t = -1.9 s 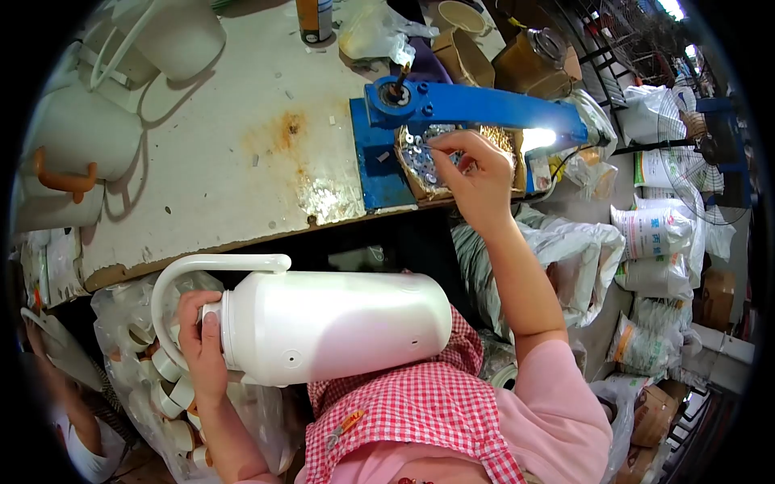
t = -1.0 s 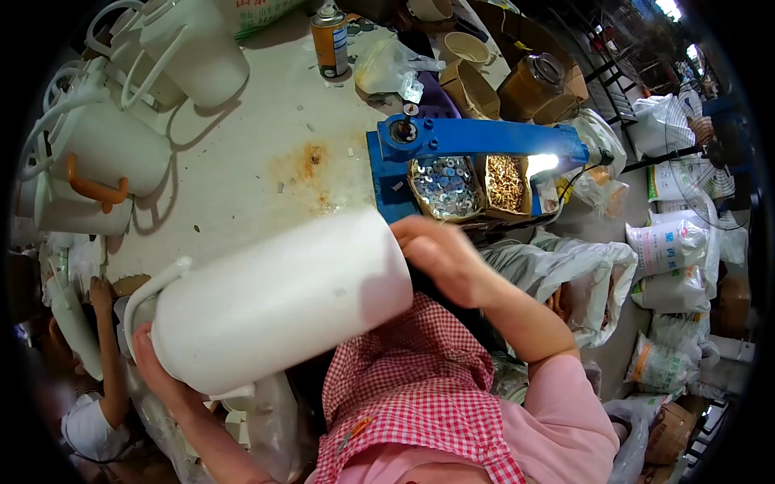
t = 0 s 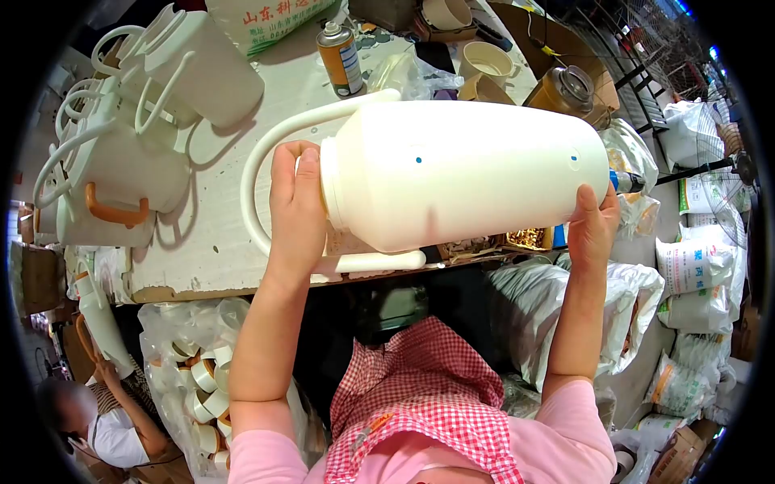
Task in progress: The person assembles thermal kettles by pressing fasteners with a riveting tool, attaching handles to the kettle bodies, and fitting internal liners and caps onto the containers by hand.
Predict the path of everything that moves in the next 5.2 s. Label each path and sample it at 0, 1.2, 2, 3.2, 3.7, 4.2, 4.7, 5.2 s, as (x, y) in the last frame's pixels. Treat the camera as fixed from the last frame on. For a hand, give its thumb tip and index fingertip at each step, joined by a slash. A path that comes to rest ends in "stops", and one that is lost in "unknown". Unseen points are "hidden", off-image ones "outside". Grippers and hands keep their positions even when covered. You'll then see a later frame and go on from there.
white plastic kettle body: (460, 172) (474, 166) (469, 158) (487, 195) (444, 228) (451, 220) (454, 218) (458, 217)
orange plastic handle: hidden hidden hidden (611, 325) (487, 205) (462, 162) (466, 158) (473, 155)
left hand: (306, 147)/(324, 152) (402, 161)/(398, 113) (404, 154)/(392, 109) (440, 189)/(414, 127) (423, 193)/(400, 132) (428, 194)/(399, 131) stops
right hand: (583, 185)/(582, 161) (590, 334)/(590, 334) (571, 312)/(565, 310) (607, 261)/(603, 224) (408, 134)/(417, 135) (402, 153)/(400, 127) (399, 160)/(405, 126) (399, 159)/(412, 124)

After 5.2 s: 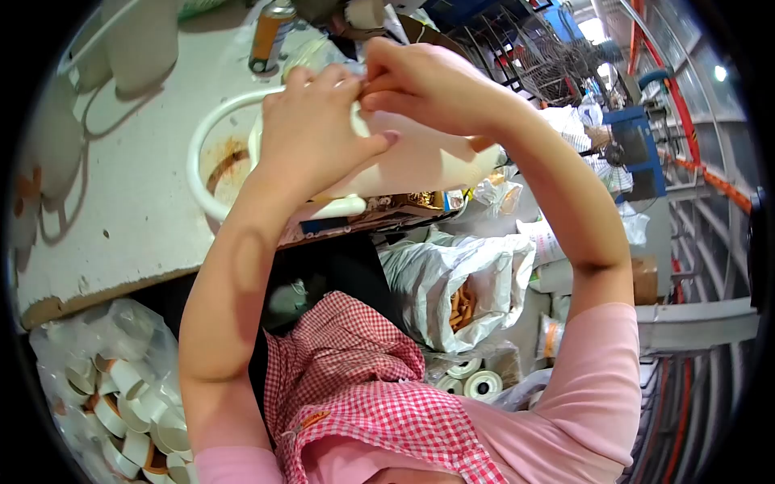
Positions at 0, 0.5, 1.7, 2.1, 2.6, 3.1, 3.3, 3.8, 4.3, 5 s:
white plastic kettle body: (400, 157) (423, 147) (227, 233) (225, 236) (222, 235) (225, 237) (226, 236) (225, 232) (321, 133) (340, 131)
orange plastic handle: (430, 103) (461, 93) (151, 178) (155, 192) (147, 186) (149, 188) (153, 191) (155, 189) (281, 50) (297, 61)
small silver washer: hidden hidden hidden hidden hidden (367, 178) (393, 138) (365, 100) hidden hidden
left hand: (379, 138)/(352, 86) (434, 103)/(418, 82) (115, 226)/(104, 223) (125, 234)/(108, 227) (119, 238)/(104, 230) (123, 242)/(106, 238) (127, 241)/(108, 238) (128, 235)/(109, 233) (235, 76)/(208, 63) (261, 79)/(233, 68)
right hand: (370, 99)/(380, 77) (490, 136)/(479, 132) (400, 116)/(393, 111) (373, 100)/(366, 96) (365, 182)/(363, 178) (371, 182)/(370, 177) (395, 150)/(400, 143) (379, 113)/(381, 109) (402, 137)/(383, 123) (409, 139)/(389, 127)

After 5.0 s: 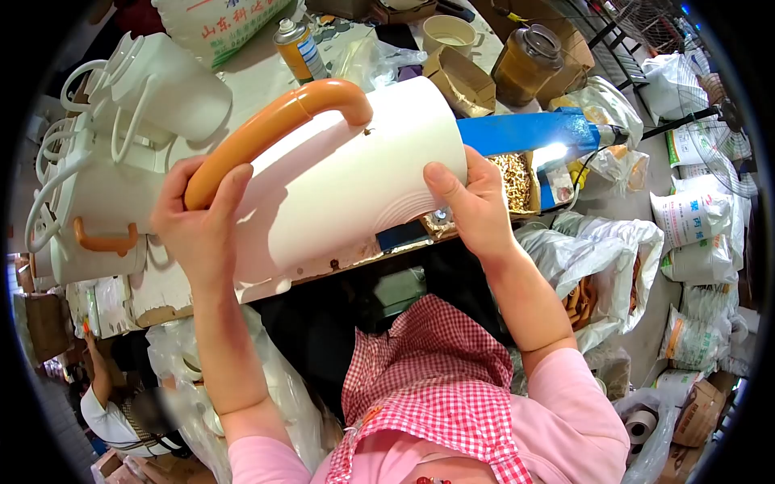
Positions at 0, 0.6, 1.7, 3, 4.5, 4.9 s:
white plastic kettle body: (339, 181) (334, 184) (335, 197) (450, 312) (449, 336) (469, 350)
orange plastic handle: (272, 121) (308, 108) (333, 121) (480, 367) (400, 381) (425, 399)
round white base cap: hidden hidden hidden hidden (592, 309) (546, 333)
left hand: (238, 164)/(215, 161) (352, 105)/(326, 107) (371, 132)/(331, 129) (509, 340)/(498, 321) (389, 401)/(396, 382) (419, 410)/(414, 388)
right hand: (431, 164)/(417, 145) (429, 158)/(409, 148) (434, 154)/(414, 144) (585, 467)/(591, 472) (577, 358)/(582, 320) (533, 379)/(549, 338)

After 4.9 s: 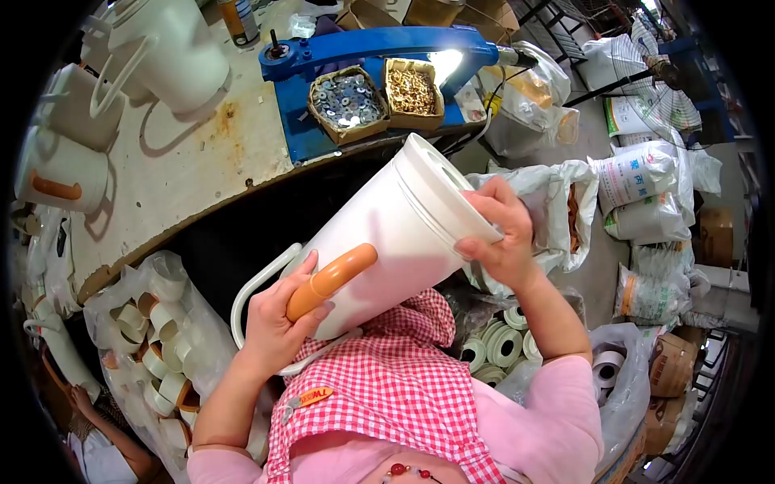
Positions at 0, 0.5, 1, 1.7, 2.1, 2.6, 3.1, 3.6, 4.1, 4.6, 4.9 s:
white plastic kettle body: (381, 248) (416, 253) (403, 244) (44, 242) (51, 244) stops
white plastic kettle body: (176, 54) (176, 54) (176, 54) (176, 54) (176, 54) (162, 209) (306, 298) (302, 286) (307, 276) stops
orange plastic handle: (327, 281) (435, 293) (137, 253) (51, 230) stops
round white base cap: (451, 188) (495, 212) (447, 192) (88, 248) hidden hidden hidden hidden hidden hidden hidden
left hand: (328, 308)/(318, 279) (425, 304)/(439, 243) (381, 306)/(402, 275) (69, 228)/(65, 219) (97, 134)/(78, 101) (60, 341)/(55, 329) (185, 303)/(199, 294) (196, 291)/(197, 271) (206, 290)/(203, 275) (205, 287)/(203, 273) (203, 289)/(201, 268)
right hand: (452, 248)/(457, 196) (499, 215)/(476, 210) (479, 207)/(482, 182) (374, 228)/(369, 218) (341, 232)/(336, 225) (236, 231)/(247, 197) (383, 150)/(390, 147) (399, 91)/(401, 94) (397, 92)/(401, 89) (404, 87)/(408, 86) (409, 76)/(413, 75)

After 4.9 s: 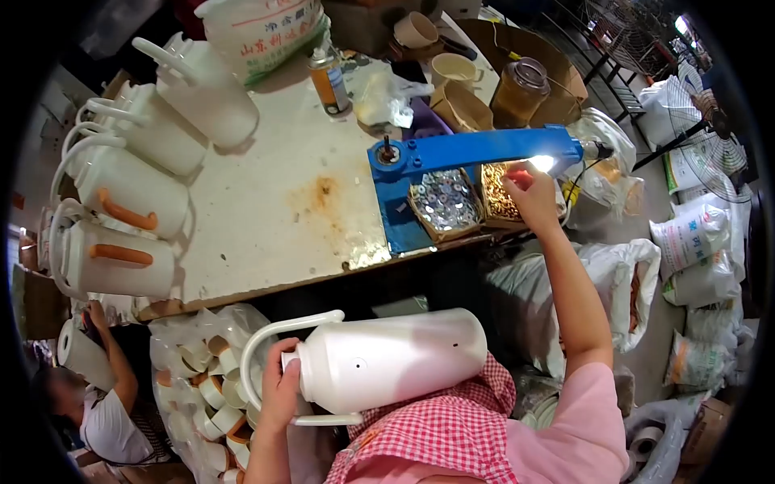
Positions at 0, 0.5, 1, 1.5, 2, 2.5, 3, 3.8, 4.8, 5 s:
white plastic kettle body: (390, 359) (384, 358) (378, 358) (381, 356) (382, 356) (385, 355) (383, 356) (304, 338) (436, 164) (441, 165)
small silver washer: hidden hidden hidden hidden hidden (439, 195) (398, 123) (388, 134) hidden hidden
small brass rivet: (505, 177) (396, 130) (397, 135) (393, 135) (393, 128) (393, 128) (393, 128) hidden hidden hidden
left hand: (298, 363)/(297, 343) (298, 356)/(296, 338) (298, 355)/(296, 335) (297, 354)/(296, 335) (301, 363)/(298, 336) (300, 359)/(297, 335) (297, 358)/(295, 336) (190, 367)/(198, 350) (306, 149)/(319, 140) (310, 147)/(323, 139)
right hand: (506, 179)/(509, 177) (404, 122)/(399, 124) (385, 127)/(384, 127) (390, 131)/(386, 128) (446, 207)/(442, 202) (443, 199)/(441, 195) (407, 127)/(408, 128) (415, 257)/(404, 257) (533, 146)/(535, 131) (536, 146)/(536, 130)

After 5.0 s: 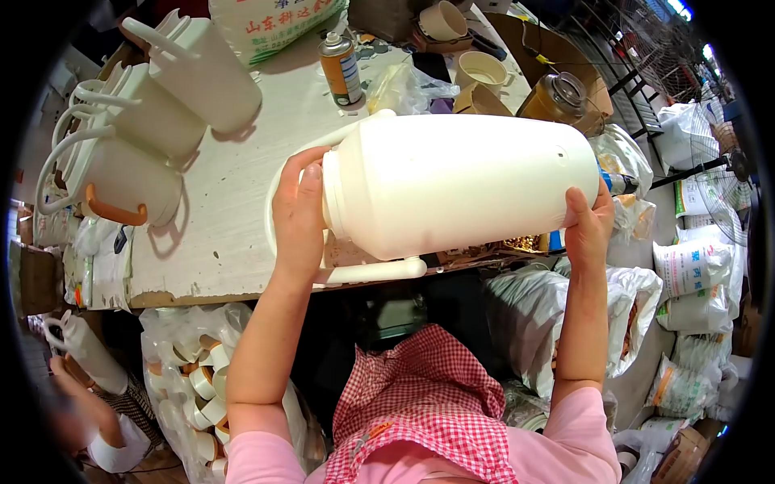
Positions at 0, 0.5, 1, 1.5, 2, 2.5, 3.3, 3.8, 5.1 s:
white plastic kettle body: (460, 184) (463, 192) (474, 173) (461, 168) (469, 171) (460, 208) (444, 220) (454, 222) (502, 193)
orange plastic handle: hidden hidden hidden hidden (600, 344) (571, 219) (459, 144) (422, 142) (501, 85)
left hand: (314, 165)/(330, 150) (323, 170)/(322, 149) (418, 168)/(415, 124) (407, 161)/(394, 117) (408, 161)/(395, 119) (426, 198)/(400, 133) (421, 199)/(393, 141) (425, 202)/(394, 139) (478, 104)/(435, 102)
right hand: (571, 187)/(572, 163) (563, 184)/(557, 163) (515, 334)/(530, 330) (552, 339)/(559, 342) (590, 351)/(596, 344) (514, 183)/(504, 156) (405, 151)/(413, 130) (402, 164)/(420, 139) (574, 185)/(575, 182)

